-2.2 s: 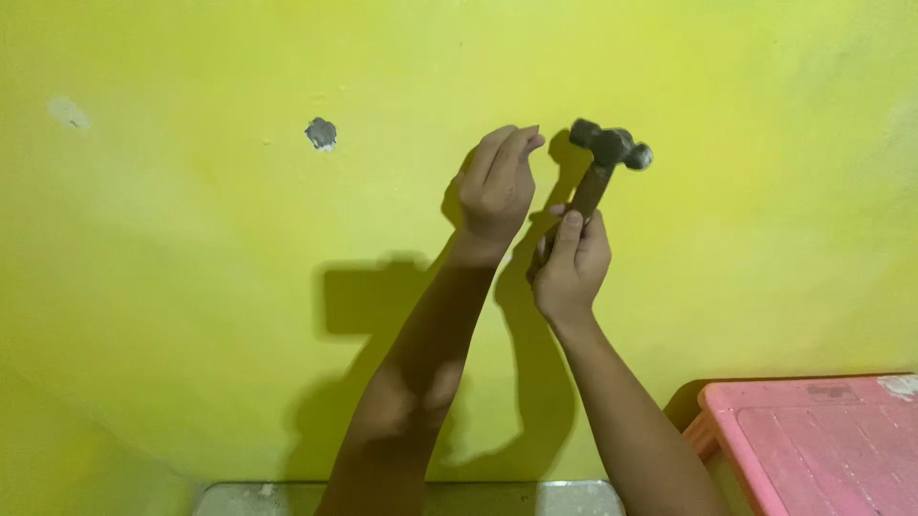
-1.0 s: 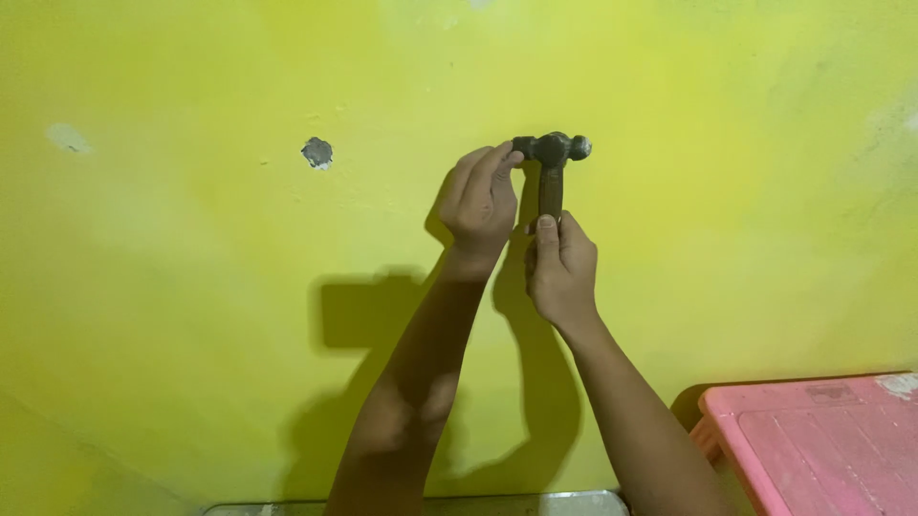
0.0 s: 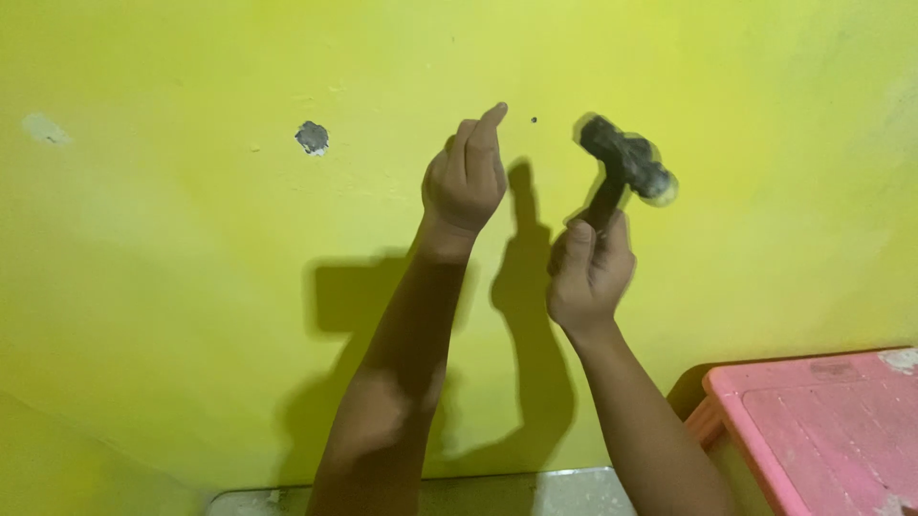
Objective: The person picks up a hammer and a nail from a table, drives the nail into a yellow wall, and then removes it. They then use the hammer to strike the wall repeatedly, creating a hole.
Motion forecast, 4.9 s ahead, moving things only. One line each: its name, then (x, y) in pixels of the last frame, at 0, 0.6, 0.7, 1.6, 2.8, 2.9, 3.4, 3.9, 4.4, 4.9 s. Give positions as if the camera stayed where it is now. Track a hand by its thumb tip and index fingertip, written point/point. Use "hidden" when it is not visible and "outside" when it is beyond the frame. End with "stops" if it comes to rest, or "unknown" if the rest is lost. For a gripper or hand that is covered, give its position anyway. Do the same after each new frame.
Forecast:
ball-peen hammer: (615, 181) (607, 186) (651, 244) (664, 265) (680, 242) (658, 261) (619, 214) (590, 201) (645, 257) (562, 186)
left hand: (477, 125)/(490, 106) (480, 132)/(492, 116) (482, 132)/(493, 114) (475, 145)/(488, 135) (490, 147)/(493, 136) (494, 150)/(496, 139) (495, 159)/(497, 154) (498, 165)/(497, 156) stops
right hand: (571, 222)/(565, 226) (573, 227)/(565, 239) (578, 230)/(569, 233) (583, 242)/(565, 267) (587, 237)/(564, 252) (580, 240)/(561, 250) (565, 246)/(555, 260) (560, 243)/(550, 265) (562, 252)/(556, 261) (557, 245)/(549, 255)

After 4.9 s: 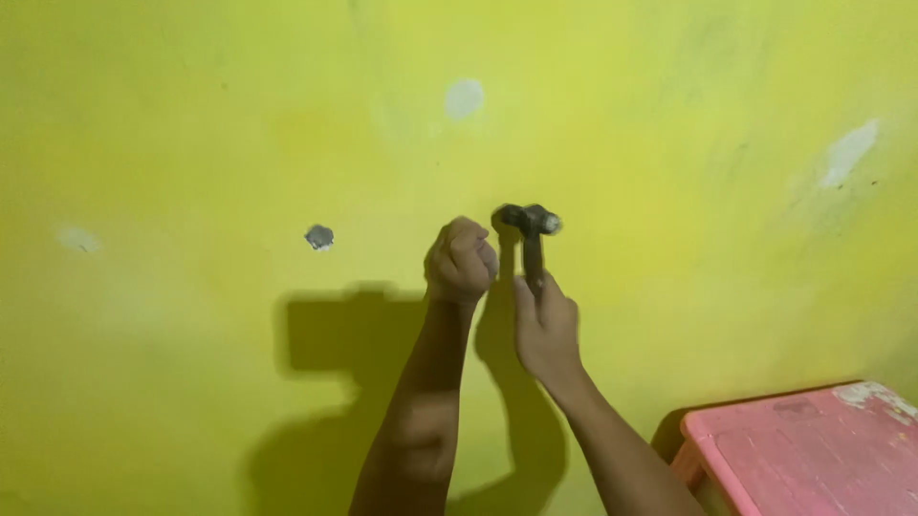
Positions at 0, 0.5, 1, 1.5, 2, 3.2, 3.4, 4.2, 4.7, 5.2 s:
ball-peen hammer: (532, 241) (627, 325) (584, 249) (523, 239) (624, 321) (668, 331) (553, 225) (570, 237) (646, 329) (568, 231)
left hand: (475, 232)/(474, 226) (472, 230)/(475, 226) (470, 225)/(472, 222) (464, 225)/(468, 223) (470, 223)/(473, 219) (473, 220)/(477, 215) (474, 217)/(476, 212) (465, 215)/(470, 210) (471, 217)/(475, 212) (473, 218)/(477, 215)
right hand: (532, 291)/(526, 299) (555, 302)/(541, 308) (548, 292)/(547, 290) (533, 290)/(532, 296) (549, 299)/(546, 301) (552, 273)/(547, 289) (541, 269)/(537, 273) (548, 276)/(542, 281) (557, 280)/(548, 290) (546, 273)/(541, 277)

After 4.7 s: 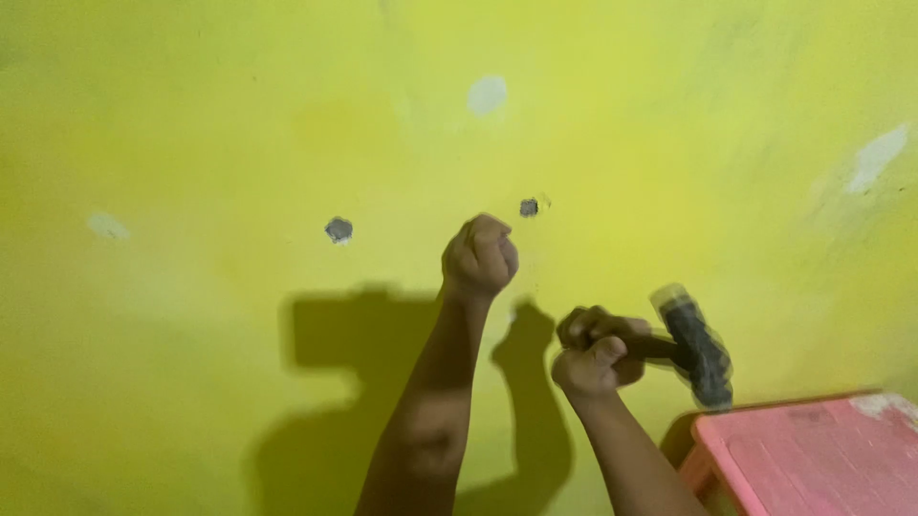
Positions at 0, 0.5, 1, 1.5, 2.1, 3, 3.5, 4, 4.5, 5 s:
ball-peen hammer: (668, 348) (592, 242) (575, 221) (675, 356) (662, 334) (666, 310) (613, 247) (549, 215) (652, 304) (642, 287)
right hand: (577, 292)/(568, 302) (566, 284)/(561, 288) (550, 268)/(544, 275) (563, 282)/(572, 266) (561, 277)/(554, 290) (576, 275)/(563, 294) (570, 278)/(559, 299) (564, 286)/(551, 300) (576, 281)/(559, 301) (574, 291)/(562, 306)

